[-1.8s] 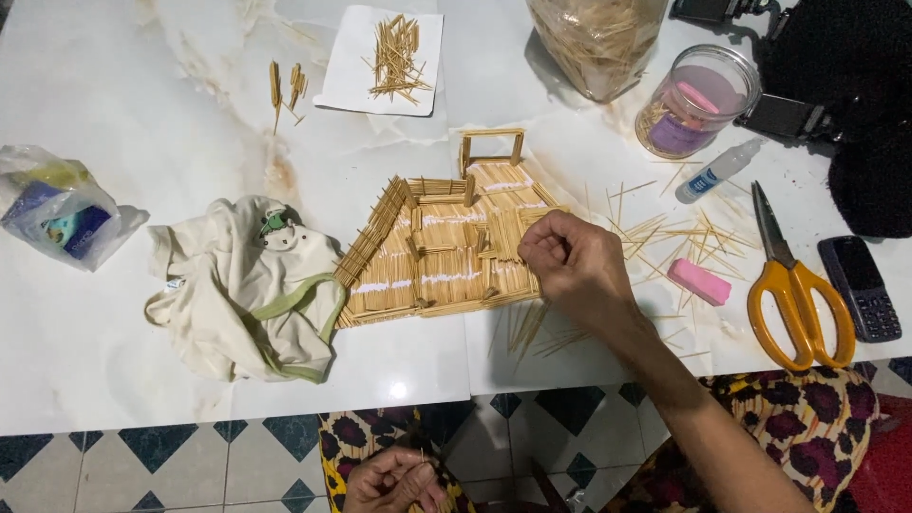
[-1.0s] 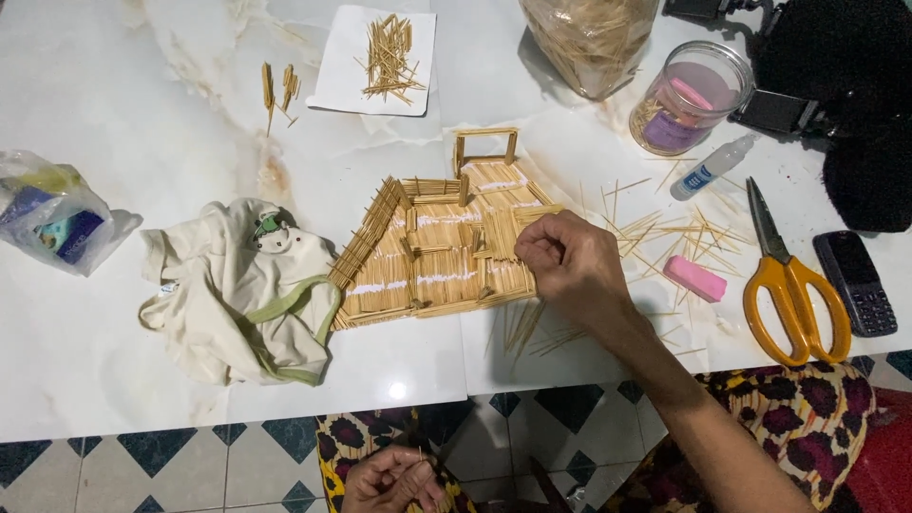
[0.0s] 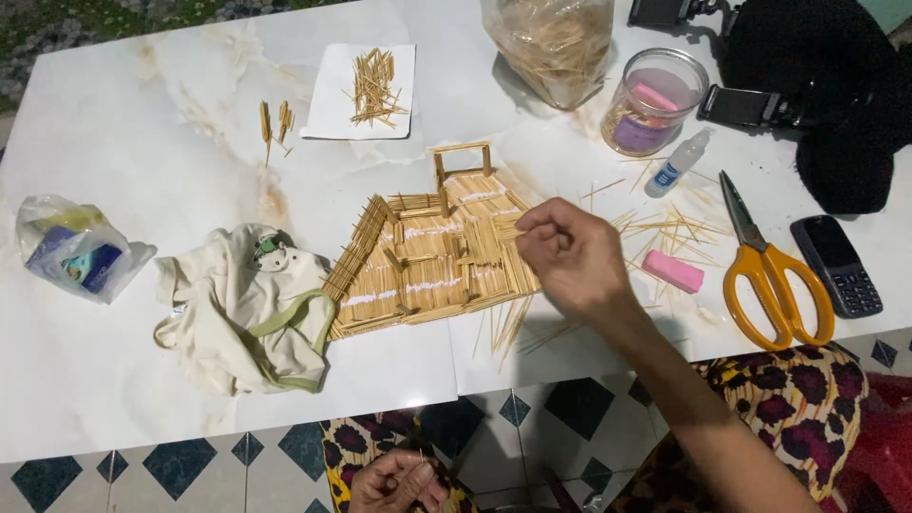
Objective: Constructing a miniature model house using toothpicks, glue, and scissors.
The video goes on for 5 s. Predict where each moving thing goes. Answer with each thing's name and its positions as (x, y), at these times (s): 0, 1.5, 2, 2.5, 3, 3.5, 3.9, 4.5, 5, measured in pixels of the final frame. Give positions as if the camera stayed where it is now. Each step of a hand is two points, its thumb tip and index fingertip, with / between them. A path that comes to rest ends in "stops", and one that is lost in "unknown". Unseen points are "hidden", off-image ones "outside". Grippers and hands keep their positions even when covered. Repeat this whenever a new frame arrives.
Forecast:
short toothpick piece: hidden hidden hidden hidden hidden hidden hidden (580, 324) (534, 335)
left hand: (422, 470)/(428, 467) (422, 470)/(430, 467) (430, 468)/(437, 465) (538, 425)/(541, 422) (557, 377)/(562, 368) (583, 363)/(581, 364) (544, 347)/(567, 313) (571, 378)/(551, 331) (536, 359)/(536, 350)
right hand: (521, 248)/(518, 239) (524, 255)/(501, 252) (554, 265)/(540, 251) (544, 411)/(541, 409) (575, 355)/(588, 354) (595, 341)/(599, 336) (621, 297)/(614, 284) (613, 316)/(608, 316) (566, 346)/(554, 353)

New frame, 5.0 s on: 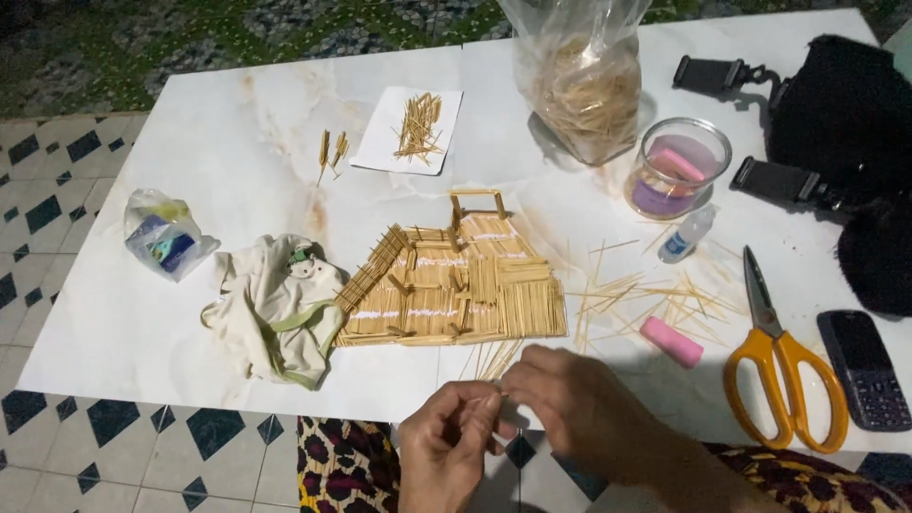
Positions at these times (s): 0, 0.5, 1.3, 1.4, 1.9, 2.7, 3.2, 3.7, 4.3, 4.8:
short toothpick piece: (497, 383) (514, 284) (517, 285) (517, 286) (518, 289) (509, 309) (509, 328) (521, 314) hidden hidden
left hand: (496, 408)/(500, 399) (515, 372)/(476, 324) (516, 358)/(489, 318) (517, 358)/(490, 318) (517, 359)/(494, 322) (514, 358)/(498, 323) (517, 367)/(506, 329) (502, 421)/(500, 389) (479, 413)/(478, 388) (471, 408)/(467, 374)
right hand: (524, 401)/(511, 406) (535, 290)/(527, 287) (536, 285)/(529, 287) (538, 287)/(531, 289) (539, 292)/(530, 292) (533, 303)/(522, 307) (537, 327)/(521, 329) (554, 311)/(533, 312) (528, 317)/(512, 317) (527, 319)/(511, 319)

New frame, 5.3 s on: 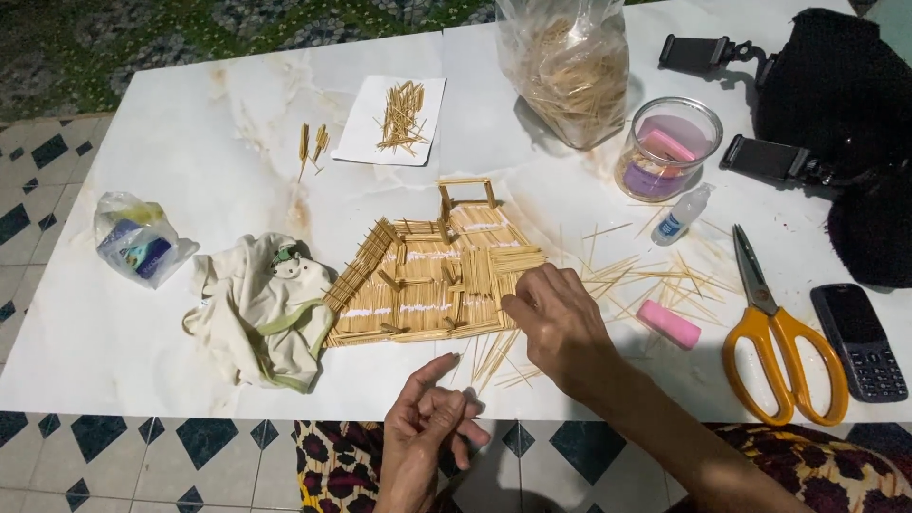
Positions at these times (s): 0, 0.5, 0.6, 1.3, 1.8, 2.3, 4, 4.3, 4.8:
left hand: (459, 396)/(451, 357) (436, 397)/(433, 365) (431, 398)/(427, 364) (400, 488)/(424, 468) (407, 490)/(427, 473) (413, 461)/(422, 447) (480, 453)/(480, 428) (495, 461)/(501, 447) (494, 453)/(501, 439)
right hand: (527, 307)/(510, 312) (545, 315)/(537, 313) (541, 323)/(535, 323) (494, 335)/(490, 325) (488, 337)/(482, 325) (504, 345)/(507, 343) (547, 397)/(539, 381) (545, 357)/(542, 355) (507, 320)/(501, 321)

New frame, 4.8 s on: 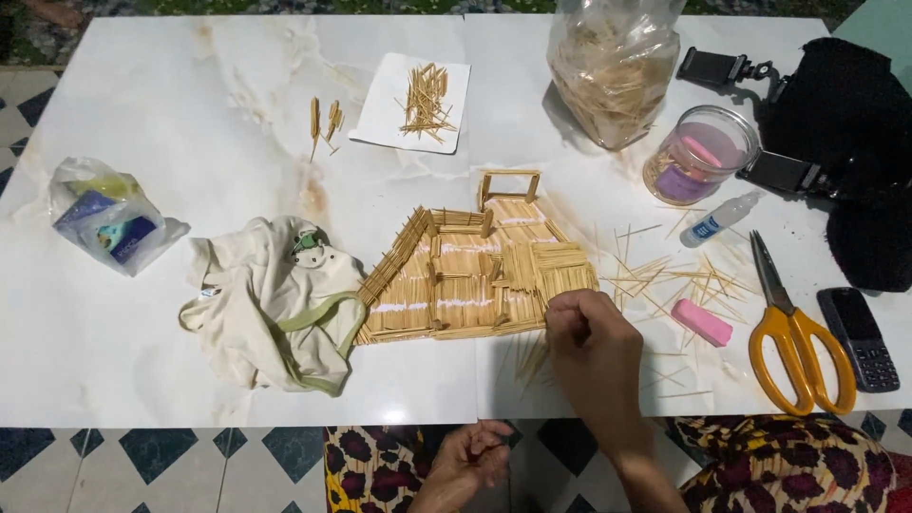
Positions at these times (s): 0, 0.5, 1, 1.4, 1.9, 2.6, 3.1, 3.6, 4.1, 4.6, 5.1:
left hand: (503, 454)/(508, 439) (505, 453)/(509, 437) (504, 454)/(509, 438) (506, 451)/(509, 437) (512, 505)/(529, 496) (580, 371)/(535, 316) (588, 355)/(544, 306) (590, 355)/(545, 304) (594, 388)/(546, 323) (487, 483)/(511, 466) (438, 465)/(467, 466)
right hand: (558, 317)/(552, 318) (554, 313)/(545, 317) (551, 312)/(545, 316) (549, 315)/(544, 319) (617, 324)/(618, 324) (738, 308)/(761, 310) (769, 325)/(782, 321) (770, 330)/(786, 319) (765, 328)/(780, 323) (739, 282)/(754, 255) (718, 309)/(730, 293)

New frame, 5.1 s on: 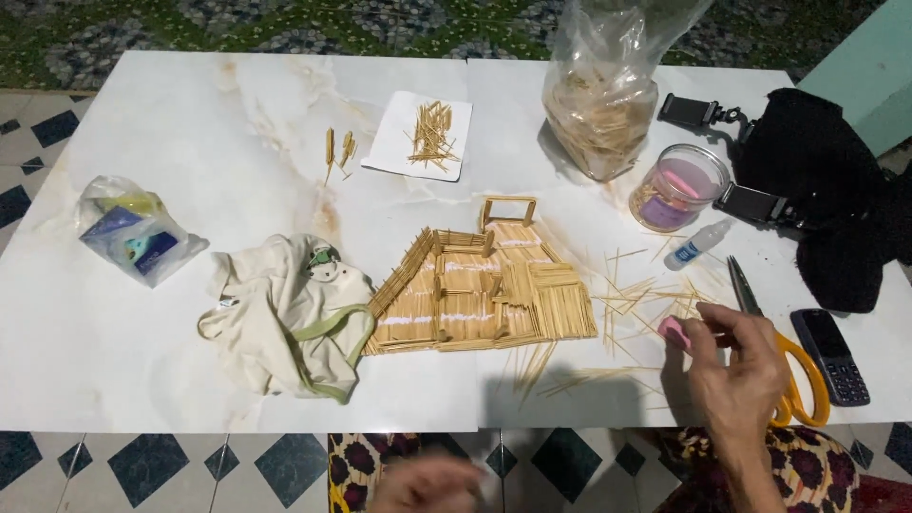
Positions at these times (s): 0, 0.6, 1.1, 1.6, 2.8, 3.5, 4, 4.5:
small glue bottle with blue label: (697, 245) (697, 245) (698, 240) (708, 234) (584, 293) (578, 289) stops
left hand: (431, 476)/(459, 478) (317, 311)/(299, 284) (314, 311)/(298, 288) (316, 313)/(298, 292) (316, 304)/(302, 290) stops
right hand: (694, 326)/(704, 311) (719, 301)/(728, 285) (682, 267)/(702, 254) (689, 259)/(706, 247) (636, 291)/(610, 283) (626, 291)/(600, 274) (622, 287)/(601, 272) (612, 275)/(598, 273)

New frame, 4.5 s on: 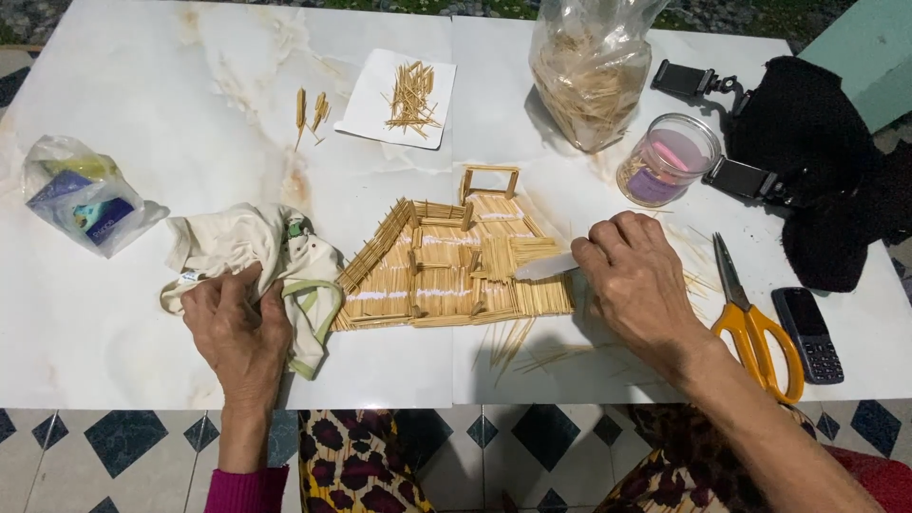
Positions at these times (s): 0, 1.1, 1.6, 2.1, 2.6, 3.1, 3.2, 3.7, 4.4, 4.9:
small glue bottle with blue label: (550, 266) (577, 301) (569, 309) (561, 312) (554, 313) (551, 313) (563, 311) (550, 288) stops
right hand: (590, 254)/(576, 252) (613, 300)/(607, 294) (599, 305)/(595, 300) (592, 304)/(585, 301) (589, 301)/(577, 305) (588, 303)/(576, 303) (597, 305)/(590, 301) (573, 288)/(573, 281) stops

